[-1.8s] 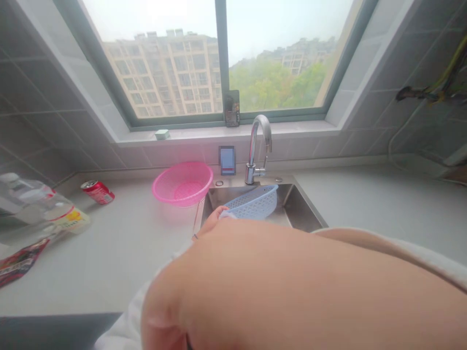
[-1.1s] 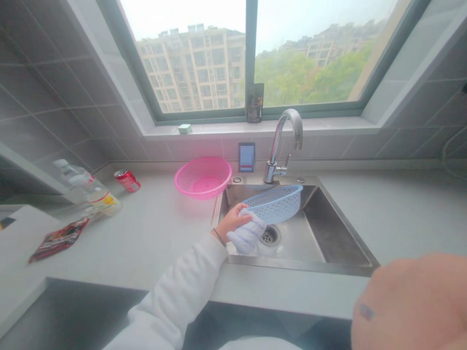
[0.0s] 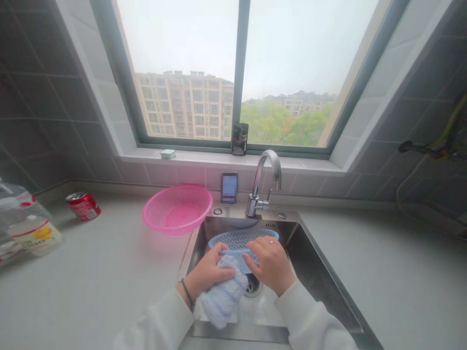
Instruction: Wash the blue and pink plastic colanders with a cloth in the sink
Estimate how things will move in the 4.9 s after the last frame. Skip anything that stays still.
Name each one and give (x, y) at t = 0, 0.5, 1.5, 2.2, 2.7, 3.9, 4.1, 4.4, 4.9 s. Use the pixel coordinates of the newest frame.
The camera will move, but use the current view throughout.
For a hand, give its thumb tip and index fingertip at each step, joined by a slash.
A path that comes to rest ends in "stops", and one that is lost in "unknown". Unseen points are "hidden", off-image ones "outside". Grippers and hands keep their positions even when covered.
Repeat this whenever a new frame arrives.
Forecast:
blue plastic colander: (242, 247) (246, 259) (250, 261) (253, 255) (251, 254) (251, 255) stops
white and lavender striped cloth: (224, 291) (227, 266) (236, 271) (226, 257) (225, 257) (224, 257) (232, 267) (232, 267) (227, 261)
left hand: (236, 274)/(229, 255) (227, 250)/(220, 244) (235, 253)/(231, 246) (225, 245)/(221, 240) (224, 244)/(220, 240) (224, 248)/(220, 243) (233, 258)/(228, 250) (231, 257)/(227, 251) (227, 252)/(223, 247)
right hand: (244, 254)/(248, 252) (248, 244)/(257, 253) (254, 235)/(259, 253) (274, 231)/(275, 252) (274, 231)/(276, 251) (276, 232)/(281, 251) (263, 236)/(269, 255) (268, 235)/(272, 254) (270, 234)/(275, 254)

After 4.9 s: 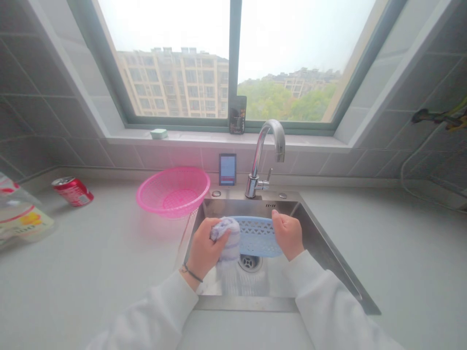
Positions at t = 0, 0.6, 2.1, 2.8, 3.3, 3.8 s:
white and lavender striped cloth: (228, 238) (224, 236) (239, 247) (228, 238) (227, 240) (222, 234)
left hand: (227, 230)/(223, 225) (224, 222)/(218, 220) (236, 234)/(233, 229) (227, 225)/(223, 223) (226, 226)/(222, 223) (221, 221)/(216, 219)
right hand: (272, 211)/(277, 231) (277, 210)/(282, 228) (266, 214)/(273, 231) (270, 211)/(278, 228) (276, 210)/(285, 227) (278, 207)/(285, 225)

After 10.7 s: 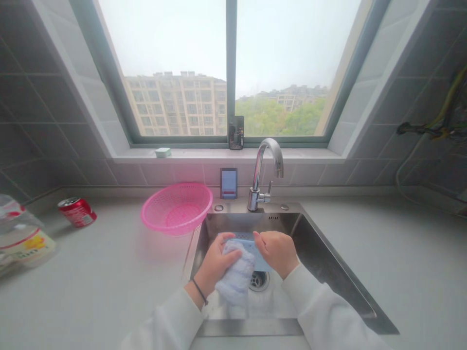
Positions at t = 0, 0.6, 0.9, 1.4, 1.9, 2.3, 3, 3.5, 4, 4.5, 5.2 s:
blue plastic colander: (252, 253) (256, 255) (253, 250) (257, 244) (257, 241) (260, 252) (253, 257) (257, 259) (254, 260) (257, 259) (256, 250)
white and lavender striped cloth: (236, 273) (239, 261) (232, 253) (236, 266) (233, 275) (231, 278) (236, 289) (239, 267) (246, 266) (244, 265) (227, 249)
left hand: (241, 250)/(233, 238) (238, 246)/(229, 239) (229, 238)/(222, 235) (240, 248)/(231, 232) (241, 251)/(219, 222) (241, 256)/(233, 237) (248, 269)/(241, 251) (241, 249)/(234, 241) (246, 254)/(240, 247) (244, 252)/(239, 245) (226, 235)/(221, 233)
right hand: (254, 233)/(262, 247) (261, 228)/(265, 247) (266, 224)/(271, 245) (277, 222)/(284, 241) (288, 222)/(294, 239) (284, 224)/(291, 241) (250, 241)/(261, 252) (255, 229)/(259, 243) (253, 229)/(257, 245) (255, 228)/(259, 245) (273, 221)/(279, 242)

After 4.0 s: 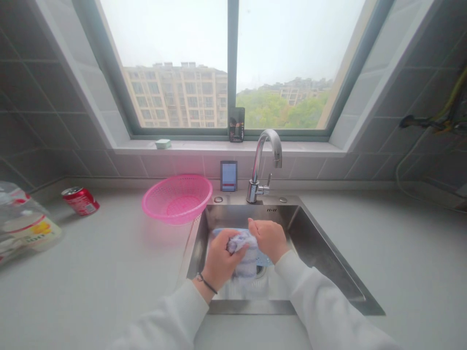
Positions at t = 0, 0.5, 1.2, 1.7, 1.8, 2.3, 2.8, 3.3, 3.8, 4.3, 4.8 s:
blue plastic colander: (252, 248) (255, 247) (254, 238) (252, 239) (253, 239) (252, 240) (254, 239) (256, 236) (256, 236) (252, 237) (251, 238)
white and lavender striped cloth: (244, 253) (241, 252) (226, 237) (226, 238) (231, 240) (230, 239) (226, 237) stops
left hand: (244, 241)/(238, 235) (242, 240)/(237, 233) (225, 224)/(220, 222) (225, 225)/(221, 223) (230, 229)/(226, 227) (230, 230)/(226, 227) (225, 226)/(220, 225) stops
right hand: (252, 219)/(255, 234) (253, 219)/(257, 234) (272, 211)/(276, 231) (268, 212)/(273, 231) (265, 214)/(270, 233) (265, 214)/(268, 233) (273, 212)/(282, 231) (280, 211)/(291, 228) (281, 212)/(292, 228) (269, 213)/(275, 232) (269, 212)/(273, 232)

